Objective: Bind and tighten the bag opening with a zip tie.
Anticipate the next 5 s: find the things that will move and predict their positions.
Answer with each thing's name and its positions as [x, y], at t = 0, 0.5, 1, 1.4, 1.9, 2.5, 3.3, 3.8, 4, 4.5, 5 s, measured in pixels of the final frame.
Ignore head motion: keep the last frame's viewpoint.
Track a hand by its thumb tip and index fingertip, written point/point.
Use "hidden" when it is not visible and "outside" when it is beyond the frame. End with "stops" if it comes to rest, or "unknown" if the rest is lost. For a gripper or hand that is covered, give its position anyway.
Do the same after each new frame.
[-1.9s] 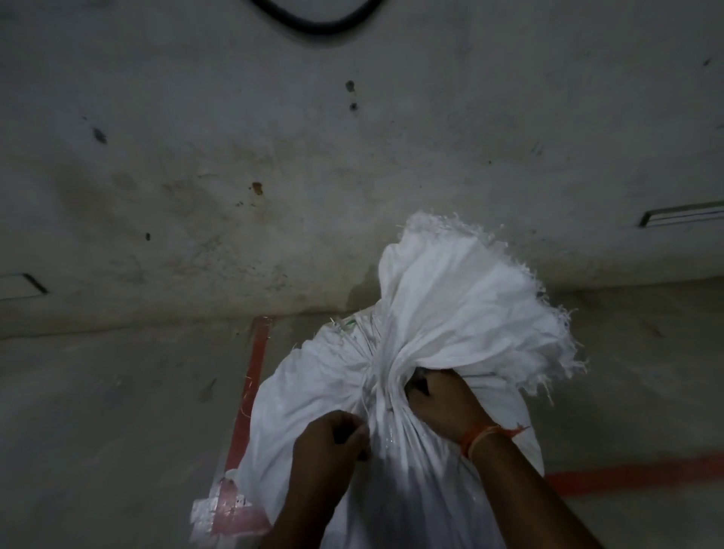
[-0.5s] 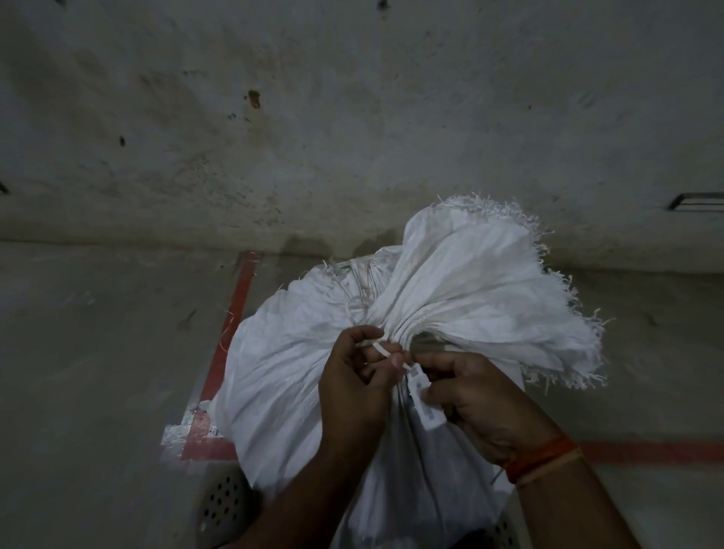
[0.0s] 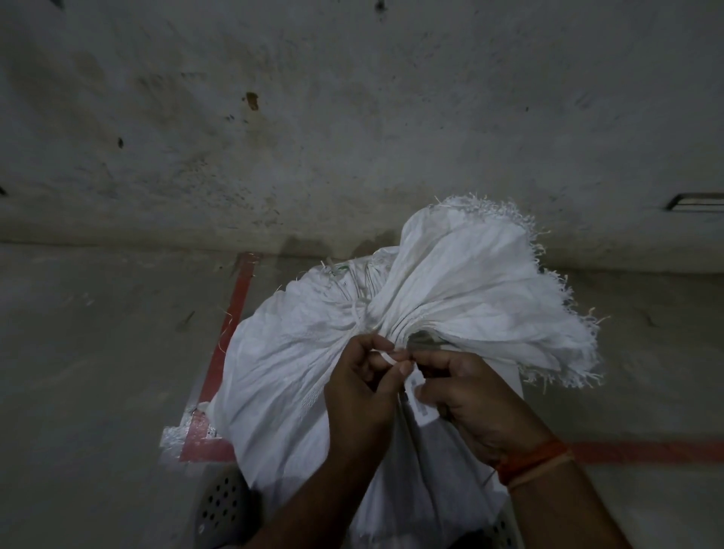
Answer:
white zip tie with tag: [411, 375] [412, 369] [405, 362] [400, 360] [383, 354] [381, 349] stops
left hand: [406, 366]/[391, 351] [396, 360]/[405, 351] [395, 361]/[399, 348] [408, 392]/[382, 365] [379, 353]/[377, 366] [373, 343]/[376, 346] [370, 341]/[377, 350] [374, 343]/[381, 352] [374, 343]/[379, 351] [369, 338]/[368, 357] [364, 336]/[367, 353]
right hand: [416, 396]/[387, 362] [420, 380]/[402, 359] [403, 363]/[399, 363] [408, 368]/[400, 375] [423, 377]/[418, 394] [449, 413]/[445, 418] [391, 373]/[395, 385] [393, 370]/[396, 387] [378, 365]/[400, 370] [377, 364]/[365, 332] [370, 362]/[378, 348]

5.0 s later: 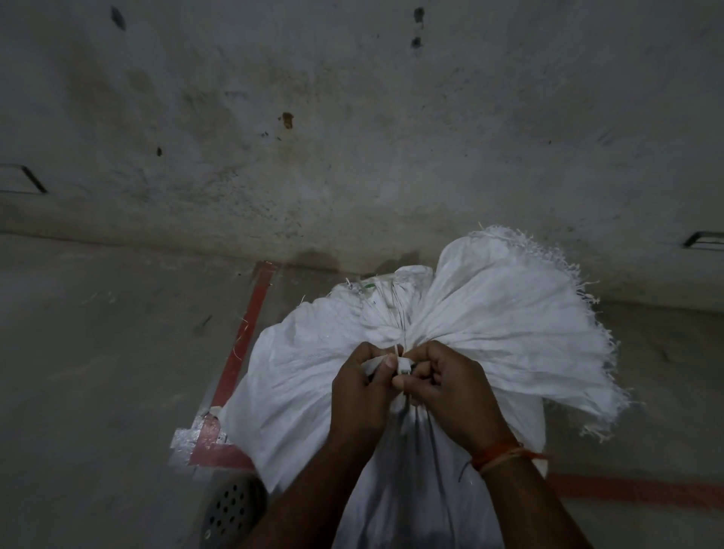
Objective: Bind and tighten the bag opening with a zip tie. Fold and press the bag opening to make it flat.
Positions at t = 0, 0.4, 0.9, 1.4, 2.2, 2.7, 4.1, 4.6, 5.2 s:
white woven sack: [400, 345] [400, 345] [406, 353] [419, 354] [428, 365] [431, 374] [422, 388] [417, 398] [403, 397]
white zip tie with tag: [403, 364] [400, 362] [431, 391] stops
left hand: [391, 354]/[393, 370] [389, 353]/[400, 371] [402, 337]/[381, 315] [492, 273]/[454, 228] [496, 167]/[443, 149] [443, 202]/[431, 221] [423, 252]/[400, 274] [416, 259]/[393, 286] [404, 288]/[408, 315]
right hand: [396, 378]/[404, 366] [390, 372]/[408, 370] [446, 342]/[446, 366] [510, 249]/[515, 236] [513, 200]/[525, 182] [458, 268]/[504, 169] [493, 265]/[497, 252] [462, 275]/[454, 309] [444, 304]/[432, 315]

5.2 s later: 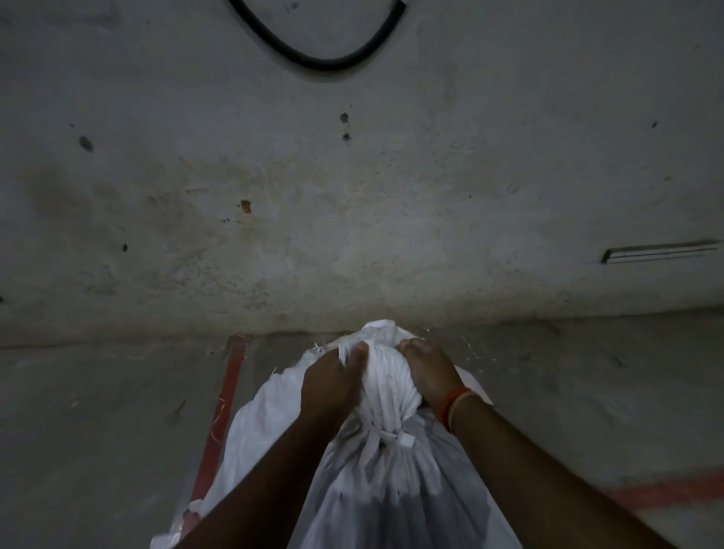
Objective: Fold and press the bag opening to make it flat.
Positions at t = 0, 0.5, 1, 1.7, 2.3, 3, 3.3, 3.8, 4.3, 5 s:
white woven sack: [379, 441] [376, 454] [377, 462] [374, 443] [400, 266] outside outside outside outside outside
white zip tie with tag: [404, 439] [404, 439] [404, 439] [404, 439] [445, 211] hidden hidden outside outside outside
left hand: [360, 339]/[369, 363] [336, 391]/[335, 399] [372, 504]/[353, 395] [343, 409]/[356, 381] [358, 213]/[380, 220] outside outside outside outside outside
right hand: [400, 348]/[392, 359] [378, 409]/[381, 369] [409, 506]/[387, 390] [404, 432]/[385, 375] [447, 247]/[422, 208] outside outside outside outside outside

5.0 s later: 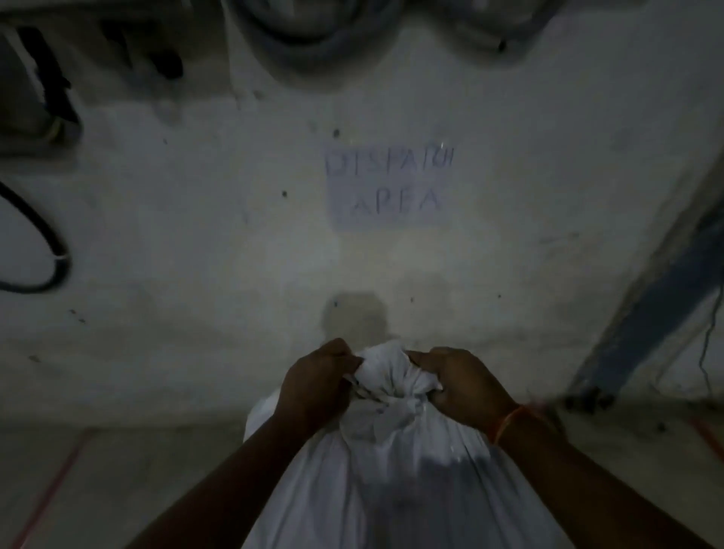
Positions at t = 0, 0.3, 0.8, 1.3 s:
white woven sack: [390, 458] [385, 497] [383, 499] [386, 508]
white zip tie with tag: [407, 404] [406, 470] [405, 502] [402, 521]
left hand: [353, 381]/[364, 376] [354, 440]/[367, 429] [365, 479]/[372, 466] [365, 503]/[372, 474]
right hand: [423, 386]/[405, 348] [415, 452]/[402, 418] [412, 488]/[402, 459] [406, 508]/[399, 469]

